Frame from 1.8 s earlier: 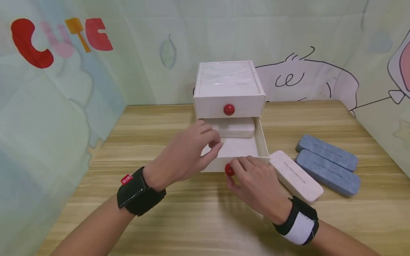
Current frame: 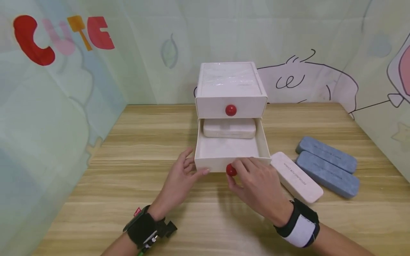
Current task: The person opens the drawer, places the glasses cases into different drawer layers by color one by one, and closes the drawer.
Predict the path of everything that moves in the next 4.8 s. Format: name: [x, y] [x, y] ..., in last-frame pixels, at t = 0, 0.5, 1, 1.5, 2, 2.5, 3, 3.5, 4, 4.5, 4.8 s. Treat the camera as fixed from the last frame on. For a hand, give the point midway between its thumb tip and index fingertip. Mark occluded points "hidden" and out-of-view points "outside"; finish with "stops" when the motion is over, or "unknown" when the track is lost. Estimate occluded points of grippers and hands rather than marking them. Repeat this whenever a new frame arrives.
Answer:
white glasses case: [297, 178] [297, 178] [297, 178] [294, 177] [294, 177] [294, 175] [292, 171] stops
left hand: [193, 157] [198, 158] [198, 158] [199, 158] [199, 159] [199, 159] [198, 159] [194, 158] [220, 172] [228, 174] [228, 173]
right hand: [224, 172] [225, 170] [259, 170] [282, 171] [280, 173] [278, 171] [276, 167] [276, 167] [276, 168] [277, 167] [278, 164]

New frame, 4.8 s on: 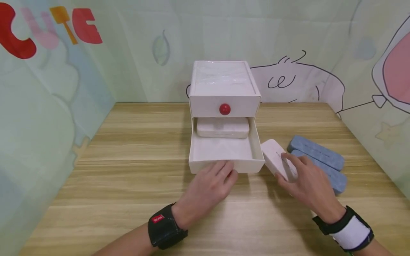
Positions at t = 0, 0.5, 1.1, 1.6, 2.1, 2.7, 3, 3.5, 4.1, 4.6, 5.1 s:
white glasses case: [285, 167] [286, 158] [288, 145] [276, 139] [260, 134] [245, 132] [239, 132] [231, 137] [225, 141] [225, 142] [225, 144]
right hand: [271, 163] [274, 158] [278, 148] [268, 145] [252, 140] [237, 138] [230, 139] [224, 144] [219, 146] stops

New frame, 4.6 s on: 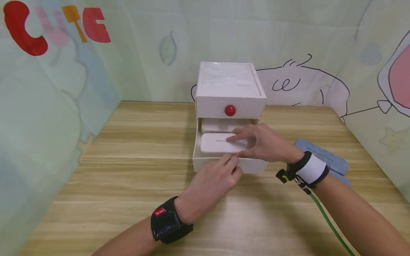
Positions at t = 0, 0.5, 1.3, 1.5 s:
right hand: [224, 148] [224, 148] [222, 144] [229, 126]

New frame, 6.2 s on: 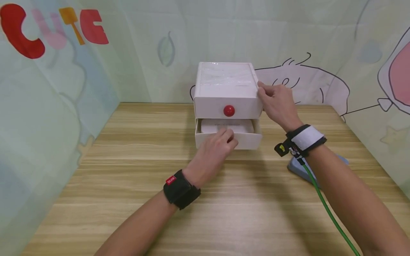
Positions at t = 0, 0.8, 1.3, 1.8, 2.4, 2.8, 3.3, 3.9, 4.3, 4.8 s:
white drawer with red knob: [229, 137] [228, 135] [228, 132] [228, 131] [228, 129] stops
left hand: [225, 145] [225, 141] [224, 136] [223, 133] [222, 131] [222, 129] [220, 131] [196, 127] [190, 124] [195, 131]
right hand: [250, 86] [249, 86] [250, 86] [250, 86] [250, 86] [250, 86] [250, 86] [250, 98] [249, 117] [223, 148]

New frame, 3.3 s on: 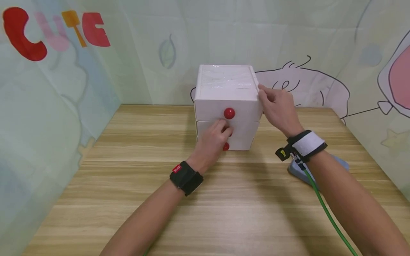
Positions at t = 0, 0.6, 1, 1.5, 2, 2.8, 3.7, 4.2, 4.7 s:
left hand: [221, 133] [196, 129] [190, 126] [195, 133] [197, 134] [196, 136] [197, 137] stops
right hand: [251, 88] [250, 100] [250, 120] [223, 150] [217, 151] [217, 150] [218, 152] [219, 154] [220, 157]

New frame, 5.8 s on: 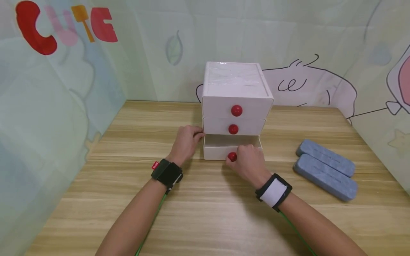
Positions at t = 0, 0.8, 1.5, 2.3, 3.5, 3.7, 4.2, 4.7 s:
white drawer with red knob: [233, 148] [233, 151] [232, 152] [233, 155] [234, 160] stops
left hand: [198, 135] [199, 135] [199, 135] [199, 135] [198, 135] [198, 135] [199, 133] [229, 163]
right hand: [226, 161] [227, 167] [227, 170] [228, 176] [230, 187] [229, 189] [228, 190] [230, 192]

